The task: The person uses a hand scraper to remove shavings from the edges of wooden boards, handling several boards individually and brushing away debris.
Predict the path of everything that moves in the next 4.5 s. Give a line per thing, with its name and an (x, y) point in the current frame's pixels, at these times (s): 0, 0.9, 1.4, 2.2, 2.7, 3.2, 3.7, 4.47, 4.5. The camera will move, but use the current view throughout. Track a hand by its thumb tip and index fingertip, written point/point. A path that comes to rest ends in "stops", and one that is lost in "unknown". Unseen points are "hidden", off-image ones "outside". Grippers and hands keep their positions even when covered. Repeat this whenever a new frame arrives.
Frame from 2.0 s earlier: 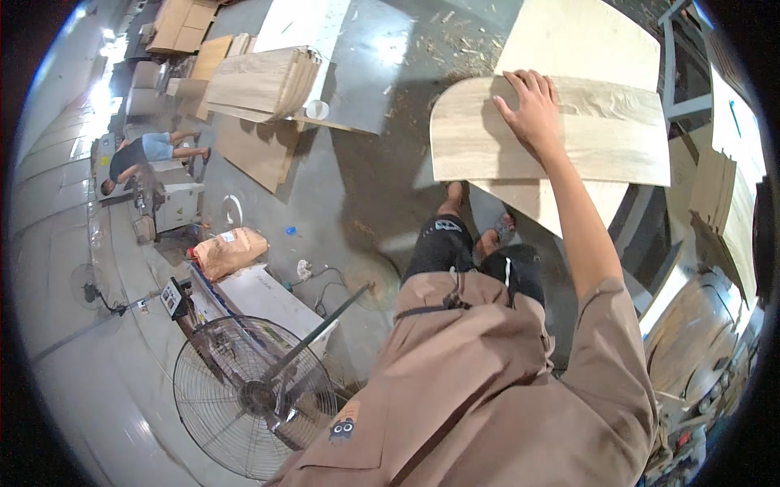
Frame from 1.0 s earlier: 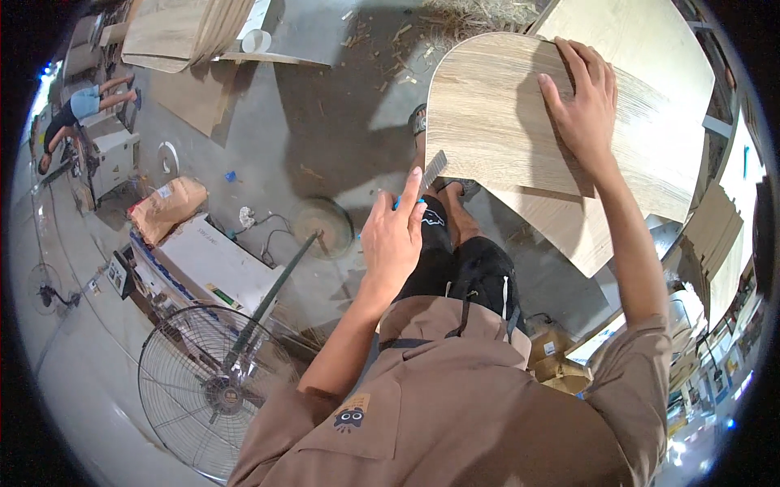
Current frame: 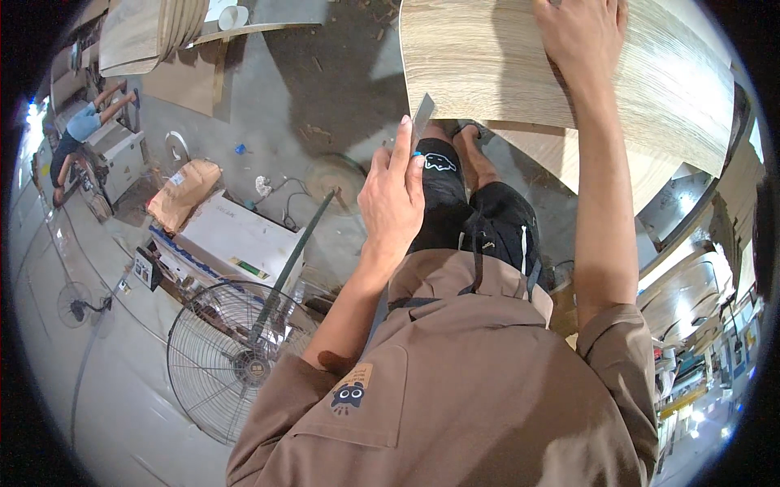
oak-grain board with rounded corner: (570, 61) (571, 64) (575, 60) (586, 62) (586, 60) (581, 56) (587, 61) (579, 56) (581, 56)
blue-handled hand scraper: (414, 136) (404, 132) (397, 110) (392, 38) (410, 120) (406, 94) (406, 79) (393, 42) (394, 41)
thin curled edge-banding shaving: hidden hidden hidden (357, 16) (366, 29) (366, 29) (366, 29) outside outside
left hand: (417, 158)/(402, 119) (403, 150)/(393, 115) (394, 129)/(391, 94) (383, 59)/(393, 19) (407, 133)/(401, 97) (407, 115)/(404, 77) (403, 98)/(402, 59) (389, 61)/(394, 24) (390, 62)/(395, 25)

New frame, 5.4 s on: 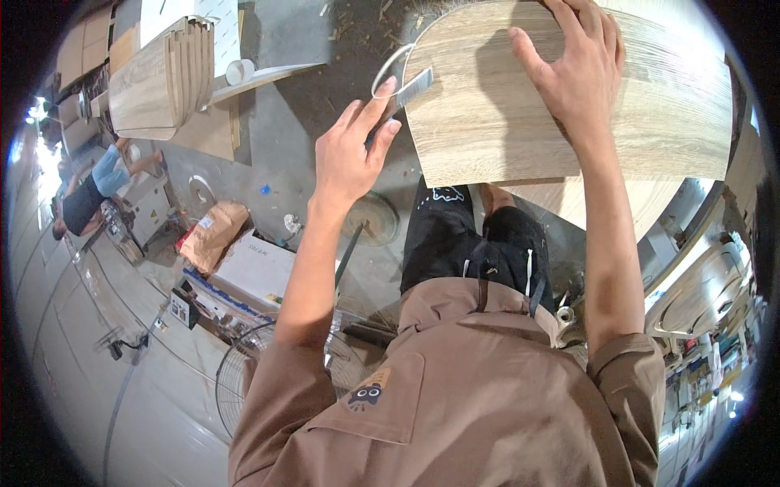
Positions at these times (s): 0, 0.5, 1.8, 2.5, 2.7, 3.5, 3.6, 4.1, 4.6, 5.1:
oak-grain board with rounded corner: (573, 97) (573, 99) (580, 94) (604, 107) (598, 106) (548, 46) (544, 50) (535, 62) stops
blue-handled hand scraper: (394, 103) (395, 104) (397, 58) (412, 58) (398, 91) (425, 169) (422, 168) (424, 145) (419, 147) (410, 130)
thin curled edge-banding shaving: (378, 75) (357, 97) (401, 99) (400, 47) (416, 69) (421, 205) (426, 206) (441, 192) (443, 199) (421, 215)
left hand: (400, 123)/(391, 81) (396, 124)/(396, 88) (388, 78)/(412, 43) (427, 80)/(431, 33) (415, 110)/(414, 73) (431, 184)/(409, 139) (424, 182)/(409, 138) (420, 168)/(419, 129) (414, 167)/(417, 130) (403, 150)/(413, 111)
right hand: (528, 34)/outside (528, 35)/(553, 0) (528, 46)/(553, 9) (643, 89)/(685, 93) (624, 72)/(671, 69) outside outside outside outside outside

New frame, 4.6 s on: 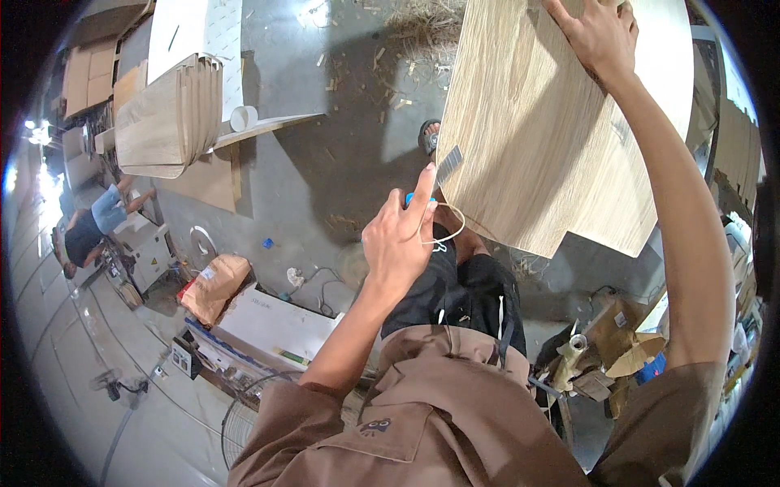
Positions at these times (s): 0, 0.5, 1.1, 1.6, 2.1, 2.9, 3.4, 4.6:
oak-grain board with rounded corner: (530, 91) (528, 87) (531, 74) (541, 50) (553, 30) (553, 25) hidden (552, 27)
blue-handled hand scraper: (430, 183) (421, 167) (431, 110) (446, 35) outside outside outside outside
thin curled edge-banding shaving: (461, 229) (437, 249) (454, 196) (526, 101) (541, 47) (554, 29) (551, 33) outside
left hand: (427, 204)/(428, 165) (415, 186)/(423, 147) (427, 131)/(437, 94) (445, 56)/(453, 24) outside outside outside outside
right hand: outside (543, 3)/outside (542, 6)/outside (537, 12)/outside (538, 19)/outside (543, 21)/outside unknown

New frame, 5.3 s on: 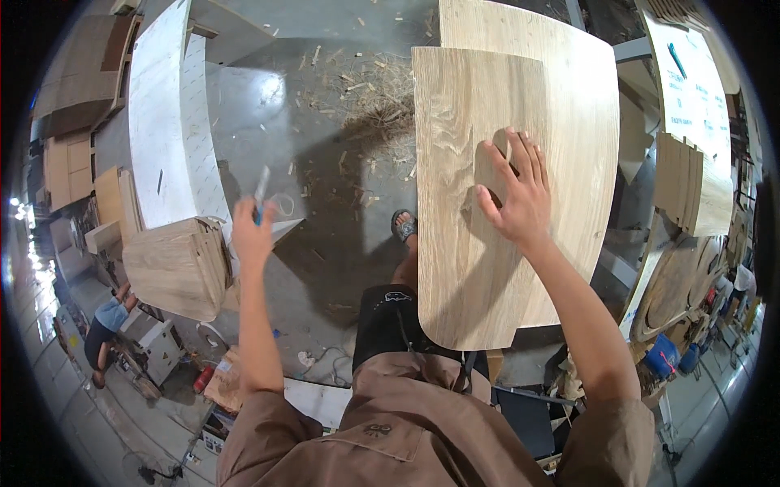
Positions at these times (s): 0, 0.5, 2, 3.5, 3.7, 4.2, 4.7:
oak-grain board with rounded corner: (481, 192) (484, 189) (471, 222) (475, 172) (476, 172) (460, 209) (462, 231)
blue-handled hand scraper: (260, 202) (389, 47) (416, 343) (383, 31) (385, 40) (373, 305) (367, 315)
left hand: (272, 201)/(263, 202) (403, 47)/(407, 23) (433, 333)/(429, 325) (416, 20)/(423, 19) (405, 31)/(424, 19) (387, 314)/(410, 311) (384, 311)/(390, 289)
right hand: (488, 184)/(493, 142) (468, 205)/(473, 157) (464, 177)/(471, 142) (461, 197)/(477, 144) (460, 199)/(479, 143) (448, 195)/(449, 142) (442, 177)/(452, 132)

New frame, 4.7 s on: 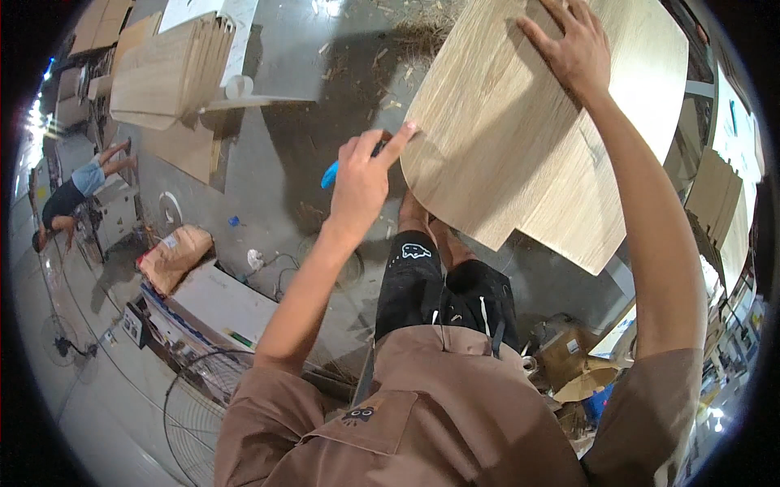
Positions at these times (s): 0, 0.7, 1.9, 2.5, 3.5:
oak-grain board with rounded corner: (518, 97) hidden (521, 111) (535, 72) (539, 74)
blue-handled hand scraper: (363, 153) (469, 264) (395, 187) (452, 1) outside
left hand: (385, 160)/(409, 126) (479, 259)/(501, 234) (421, 183)/(415, 181) (480, 13)/(479, 5) outside

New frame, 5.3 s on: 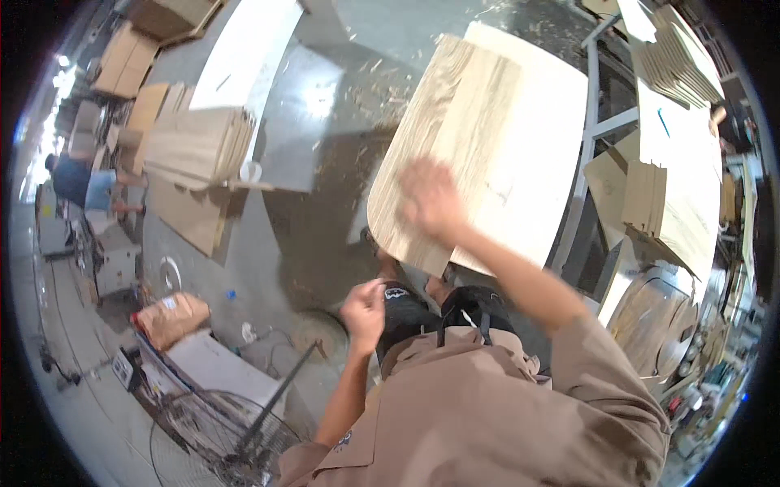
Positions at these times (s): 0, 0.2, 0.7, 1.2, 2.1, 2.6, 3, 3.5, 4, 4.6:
oak-grain board with rounded corner: (448, 149) (448, 149) (461, 149) (447, 145) (491, 219) (487, 242) (471, 232) (470, 204) (517, 216) (623, 209)
blue-handled hand scraper: hidden (310, 271) (376, 184) (369, 179) (409, 247) (404, 269) (431, 263) (341, 123) (367, 135) (522, 175)
left hand: (382, 286)/(377, 276) (322, 252)/(323, 253) (385, 186)/(376, 176) (382, 184)/(374, 183) (444, 218)/(430, 220) (438, 226)/(431, 235) (469, 221)/(456, 230) (377, 102)/(362, 105) (397, 113)/(377, 130) (542, 152)/(534, 161)
right hand: (408, 202)/(405, 170) (386, 312)/(377, 295) (468, 257)/(478, 253) (439, 265)/(435, 268) (529, 323)/(524, 311) (553, 325)/(529, 321) (526, 319)/(538, 313) (574, 268)/(563, 277) (626, 248)/(619, 247) (687, 214)/(683, 213)

